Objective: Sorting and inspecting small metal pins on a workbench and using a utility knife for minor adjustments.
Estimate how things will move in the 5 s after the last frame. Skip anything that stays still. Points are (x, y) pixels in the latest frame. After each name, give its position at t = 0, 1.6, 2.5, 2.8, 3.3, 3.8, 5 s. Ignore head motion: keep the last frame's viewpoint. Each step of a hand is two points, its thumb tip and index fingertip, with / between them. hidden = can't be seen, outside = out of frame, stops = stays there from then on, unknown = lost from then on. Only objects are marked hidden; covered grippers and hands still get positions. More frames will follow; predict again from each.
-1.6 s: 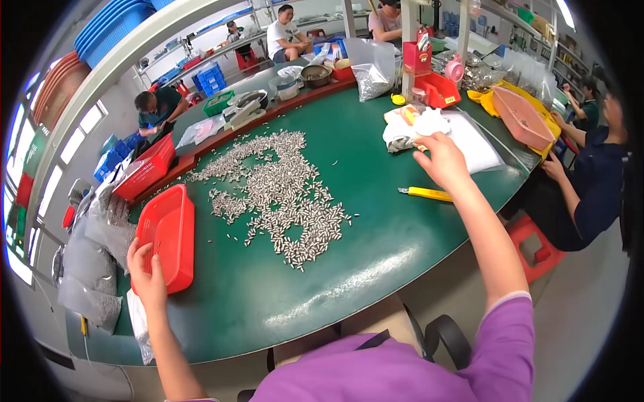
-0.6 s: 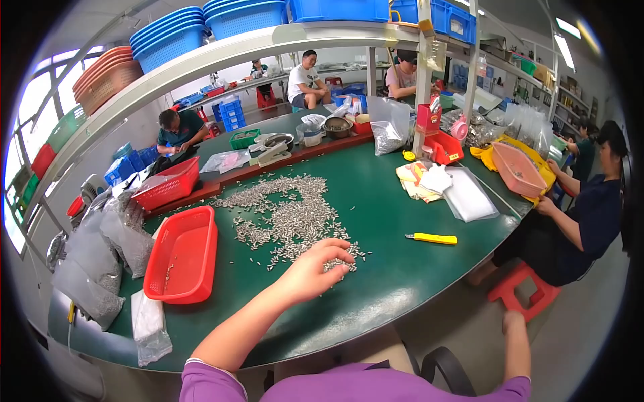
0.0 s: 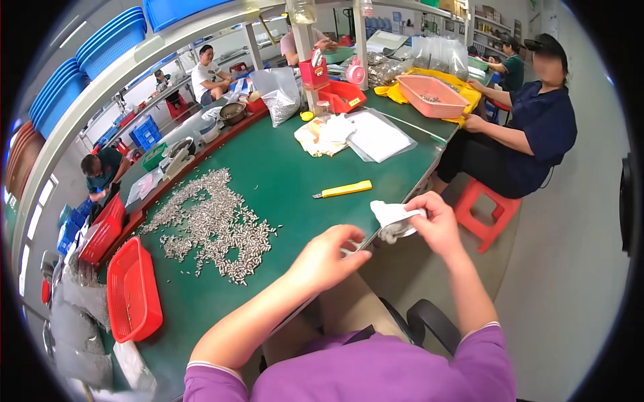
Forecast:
white work glove: (394, 219) (378, 209) (286, 269) (254, 263) (229, 251) (272, 267) (245, 232)
white work glove: (337, 130) (337, 130) (337, 130) (337, 130) (332, 129) (470, 153) (320, 209)
left hand: (364, 254)/(360, 236) (355, 219)/(357, 212) (270, 256)/(294, 253) (224, 259)/(254, 240) (223, 263)/(229, 242) (263, 272)/(274, 254) (266, 254)/(249, 222)
right hand: (413, 218)/(410, 210) (393, 211)/(386, 195) (283, 239)/(278, 229) (257, 230)/(251, 223) (342, 125)/(346, 127) (485, 115)/(473, 102) (333, 216)/(340, 200)

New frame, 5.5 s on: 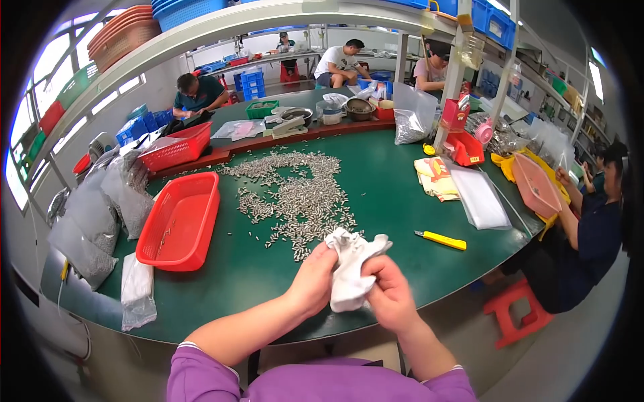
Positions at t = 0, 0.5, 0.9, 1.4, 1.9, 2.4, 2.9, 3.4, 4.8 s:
white work glove: (341, 244) (358, 250) (351, 247) (342, 258) (372, 318) (359, 279) (455, 256) (373, 273) (305, 257)
white work glove: (356, 273) (371, 268) (360, 263) (345, 279) hidden hidden hidden hidden hidden
left hand: (341, 247)/(355, 240) (369, 297)/(364, 249) (360, 284)/(361, 253) (328, 258)/(344, 243) (353, 308)/(372, 314) (343, 309)/(364, 280) (324, 279)/(336, 268) (360, 311)/(362, 276) (278, 257)/(302, 230)
right hand: (363, 281)/(362, 274) (368, 287)/(368, 280) (352, 285)/(352, 274) (382, 264)/(371, 269) (351, 268)/(345, 274) (349, 301)/(360, 259) (447, 280)/(461, 271) (329, 378)/(301, 304) (309, 339)/(293, 291)

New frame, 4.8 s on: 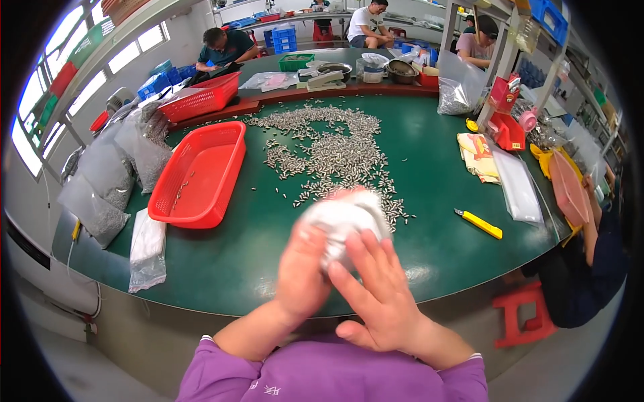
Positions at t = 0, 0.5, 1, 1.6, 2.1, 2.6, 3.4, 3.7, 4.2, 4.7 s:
white work glove: (344, 227) (370, 231) (397, 293) (346, 260) (407, 193) (478, 157) stops
left hand: (311, 225)/(340, 192) (320, 236)/(356, 227) (388, 320)/(408, 305) (316, 247)/(345, 240) (320, 260)/(342, 239) (268, 215)/(276, 206) (259, 210)/(268, 205) (252, 199)/(260, 193) (241, 203)/(247, 198) (257, 201)/(263, 196)
right hand: (337, 327)/(325, 267) (339, 292)/(327, 254) (348, 283)/(338, 239) (336, 302)/(327, 266) (412, 208)/(408, 170) (440, 164)/(437, 155) (551, 226)/(550, 229) (463, 341)/(461, 347) (511, 263)/(510, 261) (433, 321)/(435, 320)

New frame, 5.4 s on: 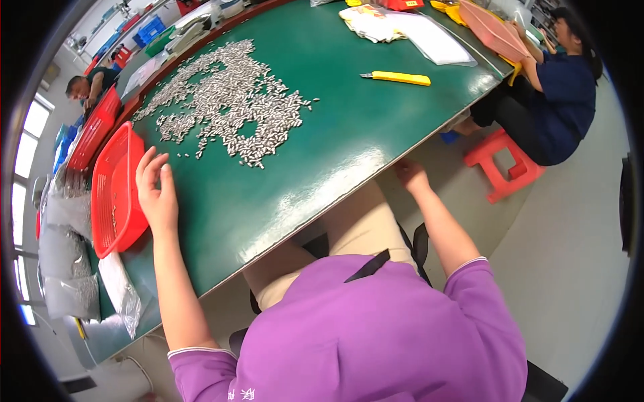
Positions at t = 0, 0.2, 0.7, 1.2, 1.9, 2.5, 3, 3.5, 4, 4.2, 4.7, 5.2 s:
white work glove: (375, 26) (375, 26) (375, 26) (375, 26) (375, 26) (375, 26) (375, 26) (375, 26) (375, 26) (375, 26) (375, 26) (372, 3)
small metal pin: hidden hidden hidden hidden (242, 115) (232, 138) (230, 134) (228, 142) (227, 140) (228, 142) (200, 142) (152, 169)
left hand: (165, 166)/(165, 158) (163, 168)/(164, 160) (153, 179)/(154, 171) (167, 178)/(166, 168) (214, 132)/(217, 125) (228, 140)/(237, 142) (221, 139)/(233, 136) (225, 141)/(234, 139) (224, 141)/(230, 137) (226, 142)/(228, 141) (198, 139)/(206, 138) (111, 168)/(119, 158)
right hand: (395, 167)/(395, 164) (397, 168)/(398, 164) (377, 162)/(380, 149) (389, 233)/(379, 221) (249, 114)/(247, 111) (236, 133)/(231, 127) (234, 130)/(229, 127) (237, 121)/(223, 115) (239, 121)/(226, 116) (239, 122)/(227, 117) (270, 48)/(263, 31) (384, 12)/outside

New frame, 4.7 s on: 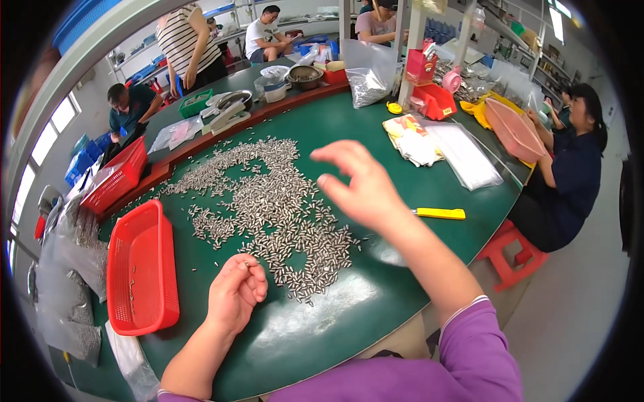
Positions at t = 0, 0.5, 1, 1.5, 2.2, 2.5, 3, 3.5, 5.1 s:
white work glove: (418, 147) (420, 125) (397, 242) (344, 202) (459, 213) (479, 204) (392, 124) (398, 115) (387, 179)
pale yellow cartoon-print cloth: (402, 131) (412, 145) (327, 273) (336, 271) (346, 126) (382, 90) (180, 194) (181, 305) (198, 294)
yellow utility knife: (439, 213) (439, 213) (439, 213) (439, 213) (439, 213) (439, 213) (439, 213) (439, 213) (470, 145)
small metal pin: (245, 264) (193, 284) (142, 302) hidden hidden hidden hidden hidden hidden
left hand: (242, 261)/(252, 262) (147, 272)/(156, 264) (142, 304)/(150, 296) (304, 288)/(306, 286) (275, 80)/(305, 70) (342, 68)/(349, 62) (103, 211)/(108, 189) (134, 355)/(133, 316) (147, 309)/(151, 287)
right hand: (326, 180)/(320, 157) (428, 134)/(419, 115) (417, 251)/(398, 232) (347, 188)/(340, 177) (484, 205)/(468, 189) (493, 206)/(495, 187) (401, 126)/(396, 118) (401, 122)/(394, 109) (476, 159)/(480, 152)

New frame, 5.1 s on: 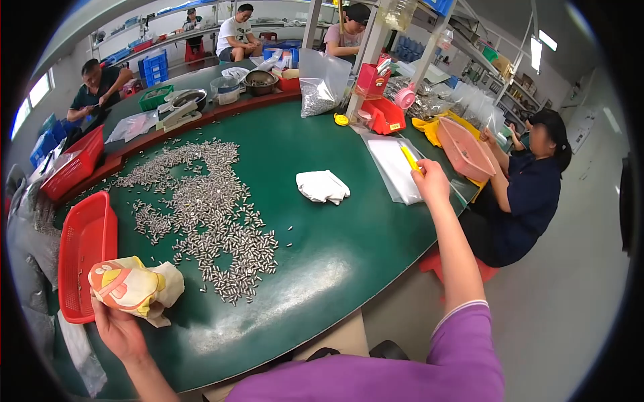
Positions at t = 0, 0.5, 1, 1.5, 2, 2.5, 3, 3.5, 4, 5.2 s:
white work glove: (322, 187) (315, 156) (438, 300) (334, 164) (428, 290) (316, 234) (390, 263) (311, 261) (436, 284) (314, 282)
pale yellow cartoon-print cloth: (136, 287) (134, 286) (137, 293) (124, 277) (351, 140) (366, 153) stops
yellow utility knife: (410, 159) (411, 173) stops
small metal pin: hidden hidden hidden hidden hidden hidden (97, 285) (101, 293) (84, 296) (78, 352)
left hand: (91, 299)/(95, 278) (90, 295)/(94, 276) (90, 305)/(95, 285) (76, 276)/(83, 254) (318, 116)/(325, 113) (178, 237)/(187, 234) (97, 285)/(102, 278) (100, 294)/(105, 287) (83, 298)/(88, 289) (77, 350)/(79, 345)
right hand: (415, 173)/(420, 166) (327, 165)/(306, 154) (445, 289)/(428, 293) (350, 169)/(337, 161) (441, 292)/(430, 285) (341, 239)/(322, 231) (407, 269)/(381, 267) (319, 262)/(303, 262) (428, 304)/(416, 280) (305, 304)/(297, 283)

